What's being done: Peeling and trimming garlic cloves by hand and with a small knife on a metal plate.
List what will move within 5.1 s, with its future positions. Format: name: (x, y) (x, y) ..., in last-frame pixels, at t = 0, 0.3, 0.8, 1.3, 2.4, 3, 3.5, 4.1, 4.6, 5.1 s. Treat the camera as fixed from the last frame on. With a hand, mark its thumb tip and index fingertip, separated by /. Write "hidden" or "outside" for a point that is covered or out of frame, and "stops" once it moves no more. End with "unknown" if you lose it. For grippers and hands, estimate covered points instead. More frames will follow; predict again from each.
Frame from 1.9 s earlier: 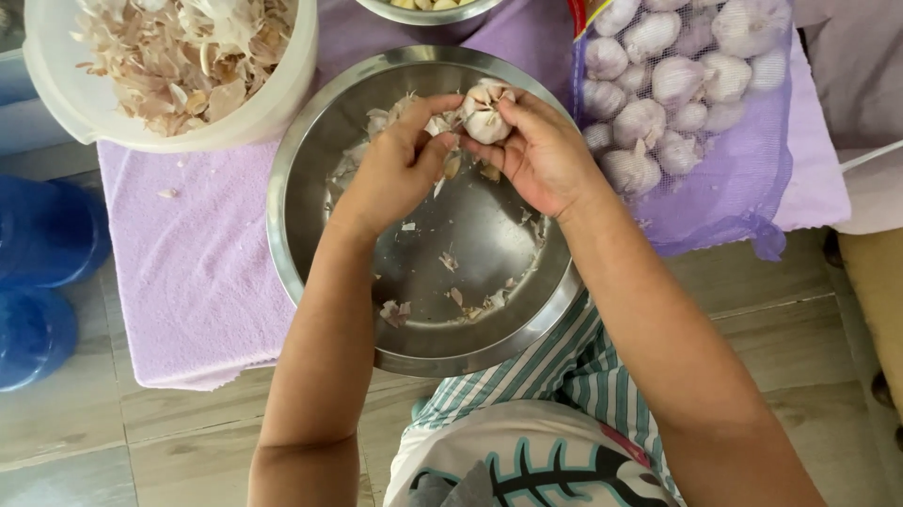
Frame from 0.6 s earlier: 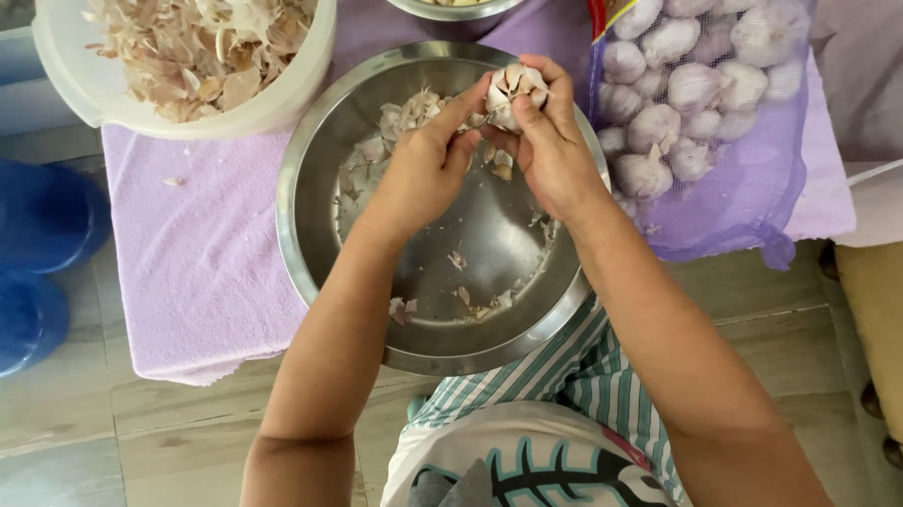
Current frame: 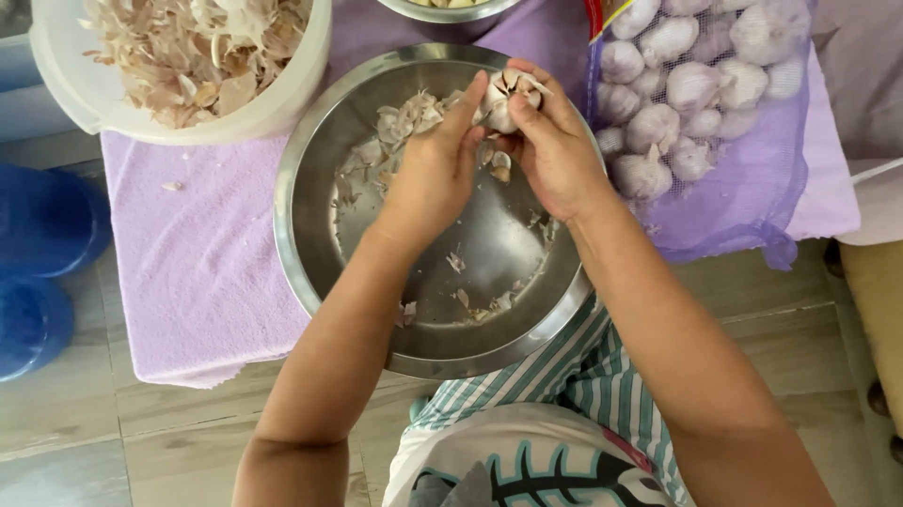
left hand: (474, 135)/(479, 76) (480, 135)/(485, 71) (468, 131)/(488, 71) (448, 102)/(460, 62) (461, 143)/(478, 95) (465, 145)/(489, 92) (476, 121)/(490, 79) (468, 155)/(486, 98) (472, 139)/(489, 87) (477, 136)/(478, 76)
right hand: (515, 96)/(510, 66) (527, 88)/(510, 79) (515, 102)/(504, 75) (511, 124)/(499, 72) (514, 100)/(502, 67) (511, 112)/(518, 79) (520, 107)/(523, 74) (527, 122)/(498, 68) (521, 117)/(502, 69) (532, 114)/(510, 60)

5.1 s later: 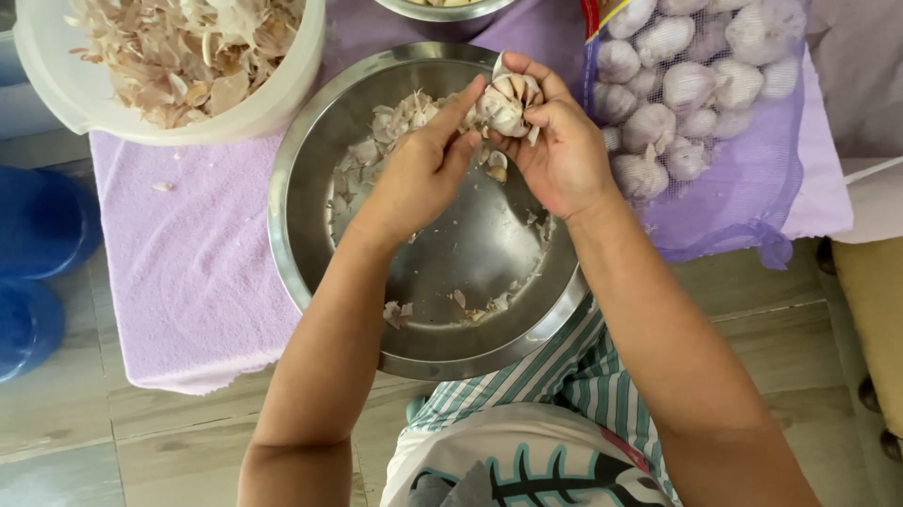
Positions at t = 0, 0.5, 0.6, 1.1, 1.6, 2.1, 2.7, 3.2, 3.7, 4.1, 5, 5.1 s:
garlic bulb: (509, 104) (507, 109) (511, 109) (512, 105) (491, 149) (503, 130) (471, 128) (446, 112) (474, 139) (486, 129) (539, 102) (545, 99)
small green-handled knife: (465, 144) (464, 144) (468, 145) (456, 179) (446, 207) (437, 231) (427, 240) stops
handful of papery garlic skins: (398, 124) (398, 124) (398, 124) (398, 124) (398, 124) (398, 124) (398, 124) (398, 124) (398, 124) (398, 124) (471, 151) (490, 142)
left hand: (475, 138)/(475, 78) (466, 154)/(481, 100) (467, 153)/(483, 99) (471, 127)/(484, 84) (416, 147)/(435, 115) (469, 220)/(472, 208) (504, 142)/(477, 119) (477, 138)/(438, 116) (487, 182)/(461, 141) (500, 166)/(461, 169) (469, 117)/(452, 83) (528, 155)/(496, 99)
right hand: (530, 116)/(508, 62) (518, 127)/(489, 76) (521, 127)/(495, 78) (533, 109)/(517, 70) (483, 138)/(474, 125) (472, 163)/(484, 118) (468, 153)/(471, 120) (459, 198)/(463, 148) (466, 137)/(461, 111) (482, 116)/(473, 100) (554, 84)/(542, 59) (561, 81)/(549, 57)

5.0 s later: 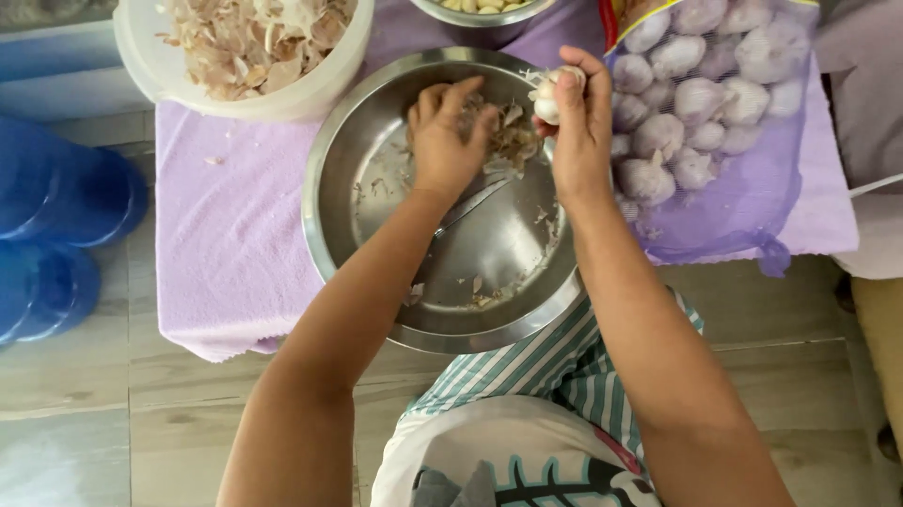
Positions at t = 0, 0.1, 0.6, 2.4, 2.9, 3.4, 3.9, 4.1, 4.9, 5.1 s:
garlic bulb: (556, 96) (562, 94) (563, 94) (548, 100) (528, 117) (514, 110) stops
handful of papery garlic skins: (491, 132) (508, 126) (507, 112) (297, 35) (256, 50) stops
left hand: (493, 113)/(480, 82) (545, 152)/(518, 99) (524, 123)/(514, 113) (339, 11)/(316, 9) unknown
right hand: (569, 79)/(561, 59) (576, 76)/(568, 57) (578, 77)/(570, 58) (552, 81)/(550, 68) (502, 118)/(511, 89) (492, 135)/(508, 80) (501, 143)/(507, 68) (510, 115)/(510, 61) (510, 116)/(512, 72) (509, 113)/(509, 73)

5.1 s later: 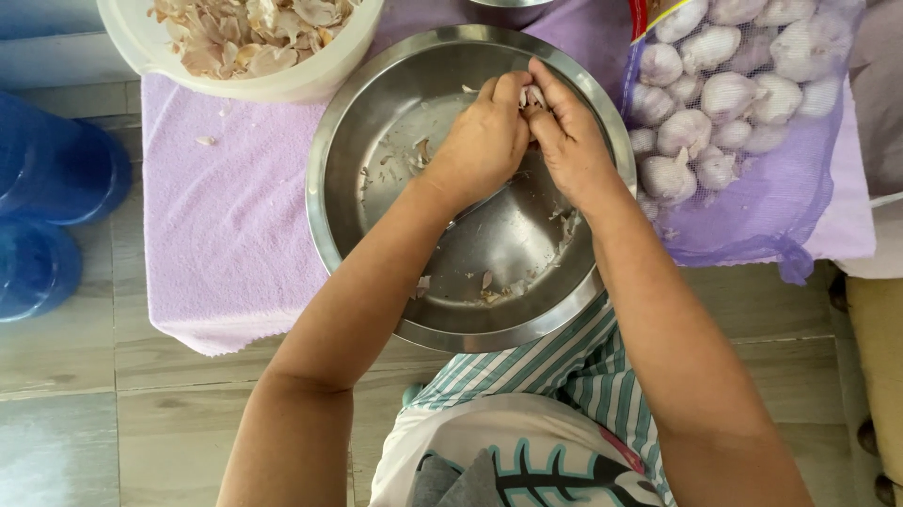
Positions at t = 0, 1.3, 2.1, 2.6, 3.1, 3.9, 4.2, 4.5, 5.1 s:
garlic bulb: (529, 101) (524, 99) (537, 101) (533, 95) (540, 93) (527, 62) (529, 60) (532, 77) (543, 82)
left hand: (521, 114)/(526, 76) (523, 95)/(523, 96) (540, 107)/(540, 91) (541, 99)/(539, 92) (545, 100)/(541, 93) (529, 61)/(542, 58) (526, 55)/(543, 48) (541, 85)/(536, 73) (546, 81)/(555, 84)
right hand: (531, 103)/(532, 58) (526, 96)/(528, 93) (554, 92)/(553, 90) (555, 85)/(555, 93) (572, 95)/(561, 94) (574, 77)/(567, 79) (563, 90)/(547, 101) (551, 79)/(548, 83) (557, 79)/(553, 101)

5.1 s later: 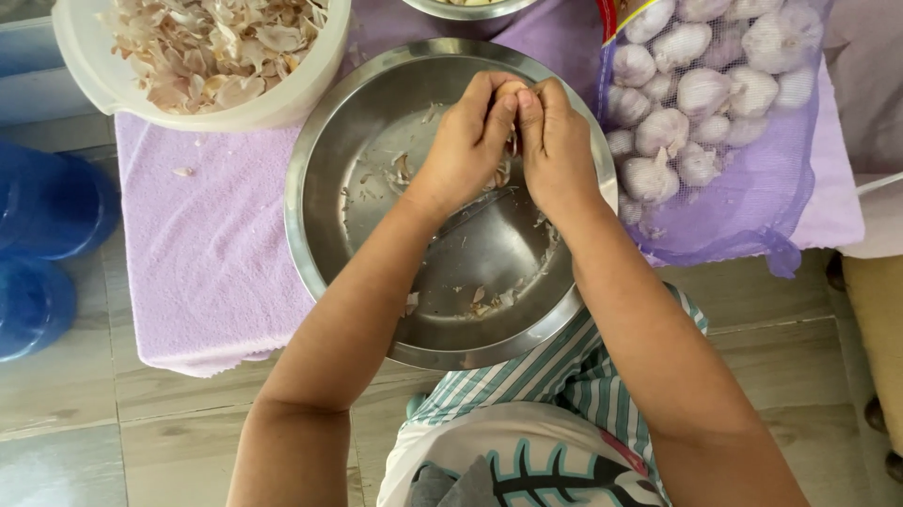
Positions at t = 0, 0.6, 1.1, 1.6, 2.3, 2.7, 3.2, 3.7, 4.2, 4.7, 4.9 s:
garlic bulb: (511, 96) (496, 103) (499, 112) (503, 106) (495, 90) (499, 87) (497, 98) (499, 92) (504, 86) hidden hidden
left hand: (512, 96)/(523, 97) (491, 90)/(501, 101) (501, 103)/(508, 110) (505, 98)/(517, 104) (484, 71)/(512, 75) (503, 85)/(509, 84) (496, 97)/(502, 103) (495, 90)/(508, 93) (499, 87)/(515, 88) (509, 101)/(495, 116) (515, 101)/(502, 121)
right hand: (524, 93)/(524, 113) (492, 123)/(507, 97) (494, 133)/(514, 119) (507, 125)/(520, 118) (542, 113)/(543, 91) (500, 111)/(509, 69) (490, 119)/(509, 104) (501, 106)/(514, 100) (524, 96)/(534, 91) (517, 93)/(520, 97) (528, 91)/(521, 89)

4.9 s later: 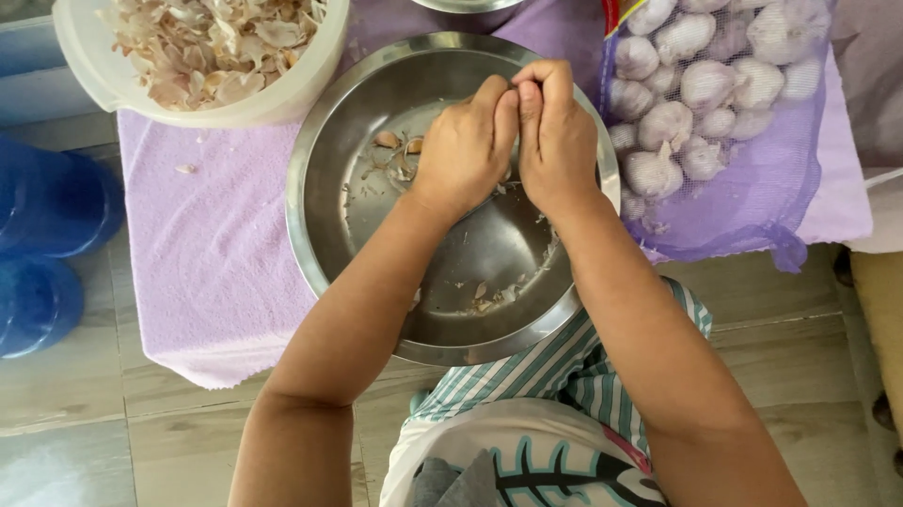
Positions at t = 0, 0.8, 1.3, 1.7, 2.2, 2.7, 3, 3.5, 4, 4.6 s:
cluster of garlic cloves: (492, 170) (492, 170) (496, 144) (500, 144) (510, 161) (512, 160) (515, 154) (513, 150) (517, 151) (519, 144)
unpeeled garlic clove: hidden hidden hidden hidden hidden hidden (473, 162) (412, 134) stops
left hand: (516, 95)/(503, 116) (287, 1)/(317, 27) (475, 164)/(490, 123) (479, 162)/(486, 126) (491, 184)/(496, 156) (483, 153)/(490, 153) (467, 144)/(483, 122) (494, 177)/(503, 130) (486, 157)/(505, 125) (492, 154)/(496, 113)
right hand: (529, 85)/(522, 84) (504, 120)/(497, 120) (477, 164)/(475, 128) (504, 135)/(497, 112) (502, 153)/(499, 159) (516, 142)/(502, 139) (535, 128)/(509, 124) (510, 144)/(506, 126) (520, 139)/(524, 132) (542, 125)/(515, 105)

